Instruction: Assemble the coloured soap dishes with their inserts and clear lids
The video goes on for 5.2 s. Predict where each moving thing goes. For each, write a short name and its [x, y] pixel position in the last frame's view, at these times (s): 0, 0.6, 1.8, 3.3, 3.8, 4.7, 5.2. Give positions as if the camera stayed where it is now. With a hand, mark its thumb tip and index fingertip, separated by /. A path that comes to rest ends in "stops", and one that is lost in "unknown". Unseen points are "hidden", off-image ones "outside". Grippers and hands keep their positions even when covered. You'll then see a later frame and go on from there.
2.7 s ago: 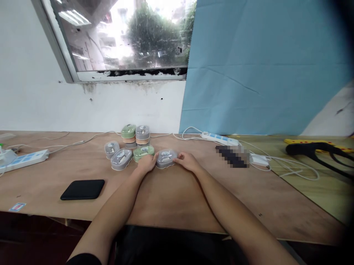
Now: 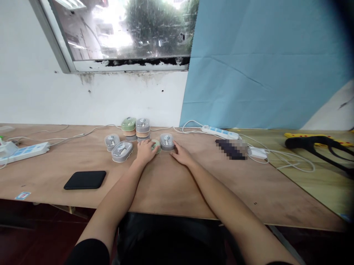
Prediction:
grey soap dish with clear lid: [166, 142] [166, 142] [169, 140] [158, 143] stops
green soap dish with clear lid: [152, 147] [155, 150] [156, 141] [158, 134] [159, 131] stops
grey soap dish with clear lid: [122, 152] [122, 152] [122, 152] [122, 152] [119, 153] [160, 154] [170, 149]
left hand: [158, 146]/[155, 144] [158, 155]/[152, 142] [161, 151]/[150, 134] [158, 144]/[149, 137] [142, 138]/[139, 136] [153, 143]/[153, 140] [128, 142]/[122, 140]
right hand: [171, 153]/[173, 140] [172, 152]/[174, 140] [168, 154]/[172, 141] [162, 147]/[161, 147] [157, 153]/[157, 144] [164, 150]/[165, 141] [173, 154]/[174, 141]

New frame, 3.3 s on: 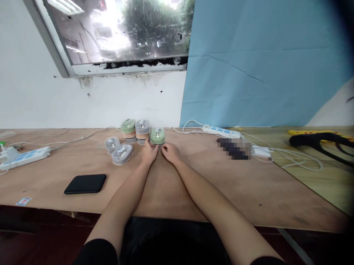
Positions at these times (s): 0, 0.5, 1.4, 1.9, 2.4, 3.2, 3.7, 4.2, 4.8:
grey soap dish with clear lid: [122, 154] [119, 155] [160, 156] [171, 150] [175, 148] [174, 144] [175, 140] stops
grey slotted soap dish: [112, 144] [112, 144] [112, 144] [116, 143] [122, 146] [162, 155] [166, 157] [167, 157] [163, 151]
left hand: [158, 145]/[149, 138] [141, 140]/[138, 137] [153, 144]/[153, 142] [128, 144]/[122, 142] [143, 144]/[141, 140] [154, 148]/[152, 146] [160, 153]/[159, 147] [164, 170]/[161, 147] [161, 163]/[154, 143]
right hand: [162, 148]/[161, 148] [157, 154]/[157, 145] [164, 151]/[165, 142] [173, 155]/[175, 142] [183, 152]/[180, 140] [181, 144]/[179, 144] [173, 147]/[180, 140] [173, 147]/[179, 136] [176, 142]/[178, 136]

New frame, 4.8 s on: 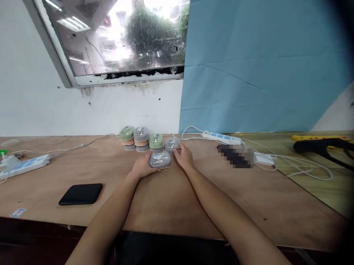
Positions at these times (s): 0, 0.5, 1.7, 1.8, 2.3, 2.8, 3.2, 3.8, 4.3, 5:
grey soap dish with clear lid: [172, 145] [161, 149] stops
grey slotted soap dish: [160, 159] [157, 152] [177, 139] [171, 142] [167, 141] [169, 141] [168, 141] [166, 141] [169, 144] [165, 165]
left hand: [159, 171]/[153, 151] [157, 164]/[148, 146] [161, 167]/[161, 162] [162, 167]/[161, 162] [162, 168]/[162, 163] [162, 168]/[162, 162] [162, 168]/[162, 162] [163, 168]/[162, 163] [161, 167]/[159, 159] [156, 166]/[160, 158]
right hand: [175, 149]/[177, 144] [161, 165]/[168, 142] [182, 144]/[186, 136] [178, 147]/[177, 138] [169, 148]/[174, 138] [169, 150]/[177, 137] [170, 150]/[178, 136] [165, 147]/[171, 135] [173, 154]/[178, 144] [174, 166]/[173, 155]

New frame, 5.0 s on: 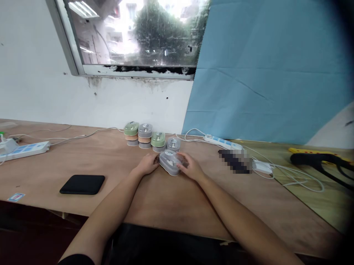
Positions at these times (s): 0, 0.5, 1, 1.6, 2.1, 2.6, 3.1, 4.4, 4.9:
grey slotted soap dish: [170, 163] [173, 164] [172, 164] [173, 164] [173, 163] [174, 164] [173, 164] [208, 144] [208, 154]
clear plastic lid: [172, 158] [199, 152] [197, 147] [194, 149] [191, 150] [187, 149] stops
left hand: [159, 163]/[163, 156] [160, 165]/[164, 159] [160, 164]/[165, 156] [161, 165]/[165, 156] [161, 165]/[165, 157] [162, 166]/[165, 157] [162, 165]/[165, 156] [167, 167]/[165, 158] [160, 156]/[161, 153]
right hand: [177, 165]/[177, 154] [204, 149]/[205, 149] [191, 155]/[195, 150] [192, 153]/[194, 151] [193, 151]/[195, 149] [187, 152]/[186, 149] [189, 154]/[189, 151] [219, 145]/[211, 144] [219, 149]/[221, 147]

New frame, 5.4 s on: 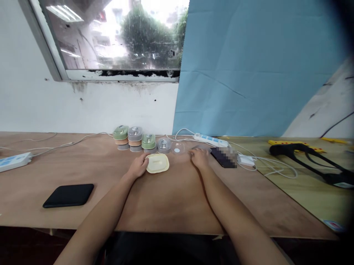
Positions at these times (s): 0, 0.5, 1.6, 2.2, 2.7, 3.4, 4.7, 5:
grey soap dish with clear lid: [164, 146] [164, 146] [164, 146] [164, 146] [164, 146] [164, 146] [164, 164] [164, 164]
cream soap dish tray: [158, 163] [157, 162] [172, 163] [191, 156] [190, 152] stops
left hand: [148, 158]/[151, 154] [148, 157]/[150, 154] [152, 159]/[153, 155] [152, 159]/[153, 156] stops
right hand: [194, 154]/[189, 152] [185, 153]/[185, 149] [162, 173]/[156, 165] [182, 160]/[176, 155] [185, 159]/[179, 152] [177, 154]/[180, 151] [159, 171]/[158, 158] [174, 150]/[174, 146]

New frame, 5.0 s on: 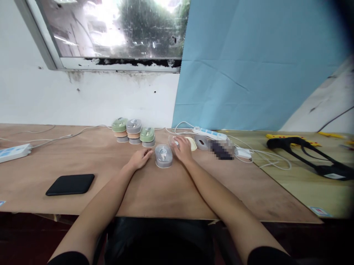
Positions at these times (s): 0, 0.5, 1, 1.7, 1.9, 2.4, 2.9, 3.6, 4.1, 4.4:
grey slotted soap dish: [202, 143] [202, 143] [202, 143] [198, 142] [196, 142] [184, 147] [187, 147] [182, 146] [184, 141] [183, 143]
cream soap dish tray: [190, 144] [190, 144] [184, 142] [205, 132] [198, 136] [184, 130] [202, 144] [199, 145] stops
left hand: [152, 151]/[153, 150] [152, 152]/[154, 151] [152, 152]/[154, 152] [153, 152]/[154, 153] [153, 152]/[154, 153] [153, 152]/[154, 153] [152, 152]/[154, 153] [153, 152]/[154, 152] [153, 152]/[154, 153] [157, 158]/[156, 148]
right hand: [174, 143]/[173, 139] [174, 149]/[176, 145] [179, 146]/[183, 142] [205, 138]/[206, 139] [200, 138]/[201, 139] [186, 139]/[186, 137] [201, 146]/[202, 145] [180, 151]/[181, 148] [174, 151]/[173, 143] [175, 148]/[175, 139]

